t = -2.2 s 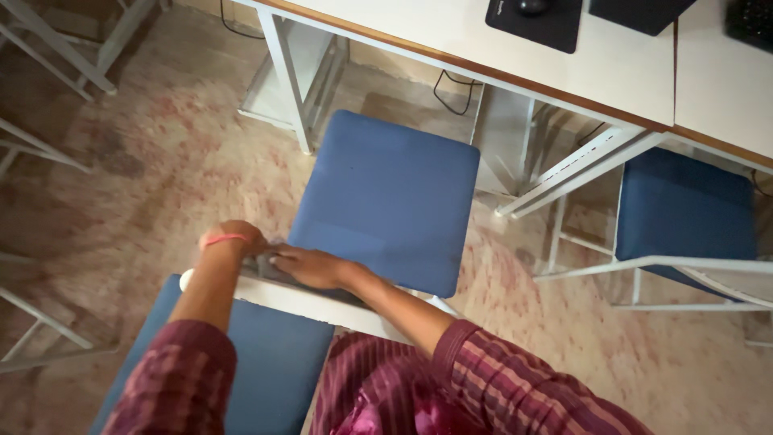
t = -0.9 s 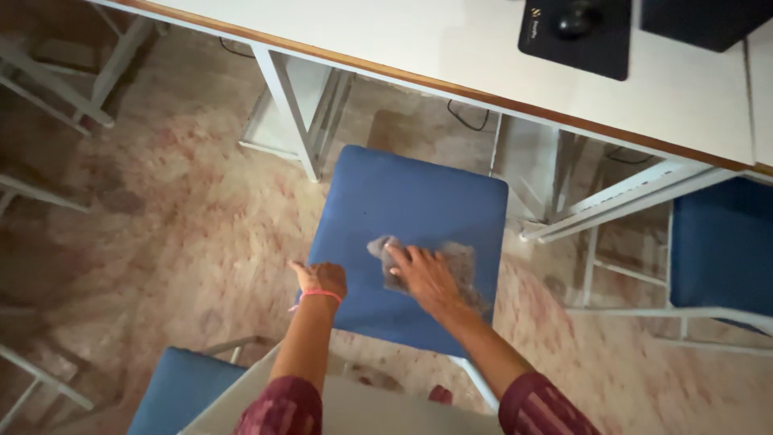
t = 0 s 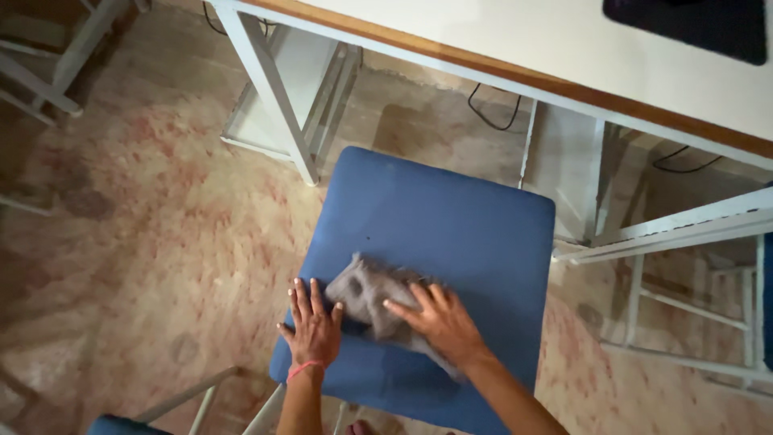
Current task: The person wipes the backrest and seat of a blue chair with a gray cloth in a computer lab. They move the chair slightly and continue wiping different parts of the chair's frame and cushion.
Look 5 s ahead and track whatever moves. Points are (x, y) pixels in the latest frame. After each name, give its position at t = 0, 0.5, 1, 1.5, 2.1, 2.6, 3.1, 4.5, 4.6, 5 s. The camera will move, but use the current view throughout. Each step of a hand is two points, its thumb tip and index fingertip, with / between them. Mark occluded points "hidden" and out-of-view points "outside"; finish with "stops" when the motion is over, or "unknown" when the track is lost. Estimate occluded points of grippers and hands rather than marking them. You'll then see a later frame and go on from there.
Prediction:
gray cloth: (384, 307) (470, 268) (333, 351) (385, 204) (401, 220) (357, 184) (480, 206) (524, 236) (546, 236) (534, 260)
left hand: (337, 306)/(310, 282) (333, 303)/(311, 276) (263, 284)/(264, 278) (373, 281)/(337, 257) (373, 283)/(345, 257) (372, 286)/(347, 258) (370, 285)/(345, 257) (376, 280)/(353, 252) stops
right hand: (416, 317)/(386, 296) (472, 281)/(485, 253) (344, 354)/(319, 347) (410, 211)/(392, 186) (400, 250)/(403, 218) (384, 185)/(364, 161) (488, 207)/(500, 180) (534, 243)/(548, 218) (554, 242)/(573, 222) (553, 258)/(583, 244)

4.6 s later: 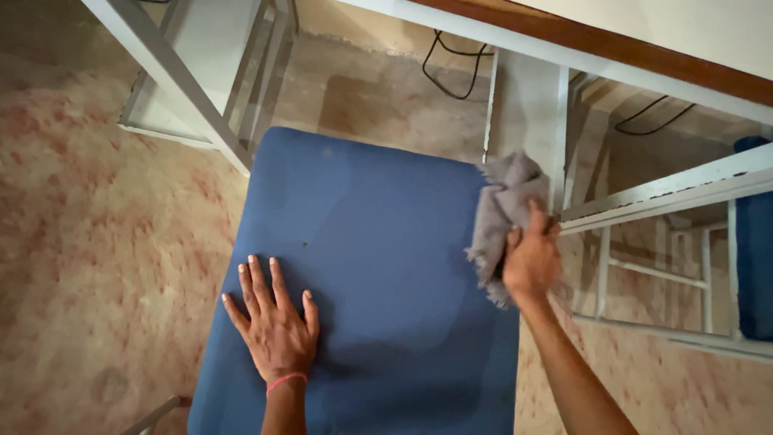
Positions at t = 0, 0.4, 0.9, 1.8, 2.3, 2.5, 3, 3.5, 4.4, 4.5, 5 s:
gray cloth: (505, 220) (494, 248) (331, 287) (424, 203) (346, 289) (411, 285) (307, 302) (346, 391) (517, 234) (513, 228) (467, 278)
left hand: (305, 291)/(271, 260) (305, 292)/(271, 260) (293, 294)/(261, 262) (294, 292)/(261, 261) (289, 294)/(257, 261) (286, 290)/(254, 257) (248, 276)/(234, 264) (241, 314)/(204, 324) (286, 313)/(238, 312) (293, 313)/(246, 304) (315, 301)/(301, 280)
right hand: (515, 227)/(534, 202) (514, 245)/(546, 226) (342, 331)/(343, 290) (426, 206)/(447, 174) (366, 310)/(361, 271) (432, 303)/(435, 266) (315, 351)/(319, 311) (395, 434)/(366, 399) (526, 236)/(545, 205) (514, 241)/(533, 209) (481, 303)/(477, 257)

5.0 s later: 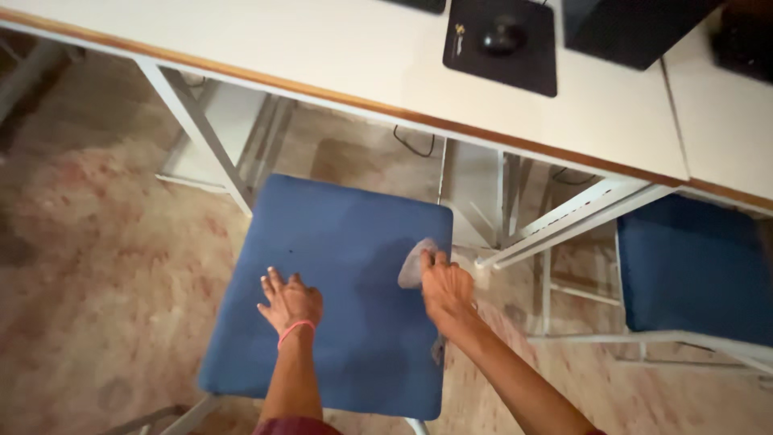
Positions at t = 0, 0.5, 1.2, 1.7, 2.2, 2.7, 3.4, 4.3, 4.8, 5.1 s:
gray cloth: (422, 268) (389, 290) (344, 390) (366, 403) (342, 377) (330, 396) (329, 332) (344, 262) (336, 242) (327, 240)
white chair with blue seat: (336, 296) (336, 296) (336, 296) (335, 278) (332, 270) (331, 272) (338, 238) (346, 204) (342, 193) (341, 193)
left hand: (307, 289)/(296, 275) (306, 297)/(307, 283) (269, 305)/(265, 287) (324, 357)/(290, 315) (256, 368)/(279, 341) (254, 359)/(270, 356) (256, 299)/(271, 298) (259, 245)/(279, 242) (248, 230)/(265, 229) (242, 230)/(259, 224)
right hand: (432, 287)/(428, 253) (392, 279)/(411, 246) (344, 354)/(338, 296) (352, 418)/(389, 353) (373, 410)/(370, 365) (365, 428)/(358, 398) (354, 365)/(353, 333) (357, 312)/(368, 257) (350, 292)/(357, 236) (345, 286)/(349, 232)

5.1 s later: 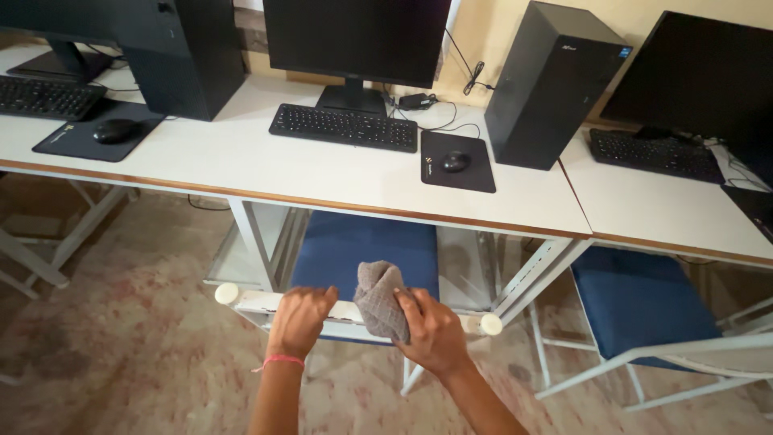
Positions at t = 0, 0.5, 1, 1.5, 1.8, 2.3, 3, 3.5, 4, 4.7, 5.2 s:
gray cloth: (380, 300) (384, 298) (389, 293) (351, 342) (328, 373) (302, 418) outside outside outside outside hidden
left hand: (315, 304)/(327, 298) (326, 308)/(325, 272) (330, 326)/(342, 282) (318, 346)/(326, 317) (301, 350)/(308, 320) (273, 370)/(285, 331) outside/(265, 401) outside outside outside outside
right hand: (395, 334)/(397, 290) (401, 331)/(402, 286) (406, 341)/(403, 295) (382, 379)/(371, 337) (362, 406)/(350, 363) outside/(332, 407) outside outside outside outside unknown

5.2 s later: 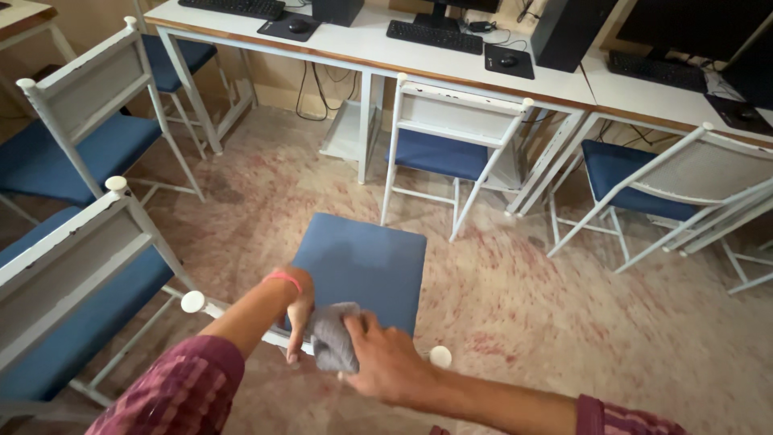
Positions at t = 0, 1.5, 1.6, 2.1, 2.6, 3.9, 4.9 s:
gray cloth: (335, 337) (324, 211) (320, 197) (296, 146) (293, 129) (273, 126) (303, 136)
white chair with lighter blue seat: (348, 290) (327, 193) (323, 181) (316, 148) (316, 135) (318, 139) (302, 133)
left hand: (287, 363)/(297, 343) (296, 247)/(294, 245) (291, 233)/(289, 232) (275, 177)/(275, 180) (273, 163)/(274, 167) (251, 112)/(251, 118) (237, 102)/(239, 118)
right hand: (343, 378)/(350, 316) (356, 228)/(331, 211) (349, 213)/(326, 193) (316, 172)/(299, 137) (308, 155)/(294, 118) (277, 153)/(278, 117) (315, 155)/(308, 131)

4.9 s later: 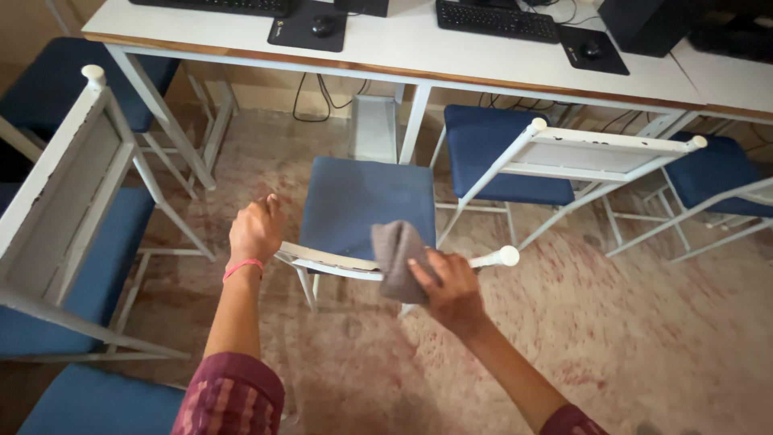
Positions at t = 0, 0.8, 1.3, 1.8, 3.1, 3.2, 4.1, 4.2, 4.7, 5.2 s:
gray cloth: (400, 260) (325, 240) (316, 232) (312, 234) (447, 241) (440, 237) (459, 252) (466, 247) (444, 245) (448, 255)
white chair with lighter blue seat: (367, 224) (383, 221) (383, 222) (384, 220) (394, 219) (383, 217) (363, 221) (371, 220) (380, 218) (380, 215)
left hand: (273, 198)/(273, 212) (292, 187)/(297, 196) (289, 187)/(293, 176) (279, 190)/(291, 180) (364, 203)/(363, 203) (396, 215)/(397, 214) (416, 228)/(406, 237) (416, 226)/(407, 235) (412, 234)/(408, 233) (409, 225)/(407, 232)
right hand: (417, 282)/(413, 260) (330, 273)/(338, 232) (323, 252)/(327, 219) (309, 255)/(321, 219) (447, 257)/(463, 228) (442, 250)/(457, 227) (455, 228)/(467, 215) (459, 225)/(457, 224) (448, 246)/(452, 222) (430, 234)/(424, 209)

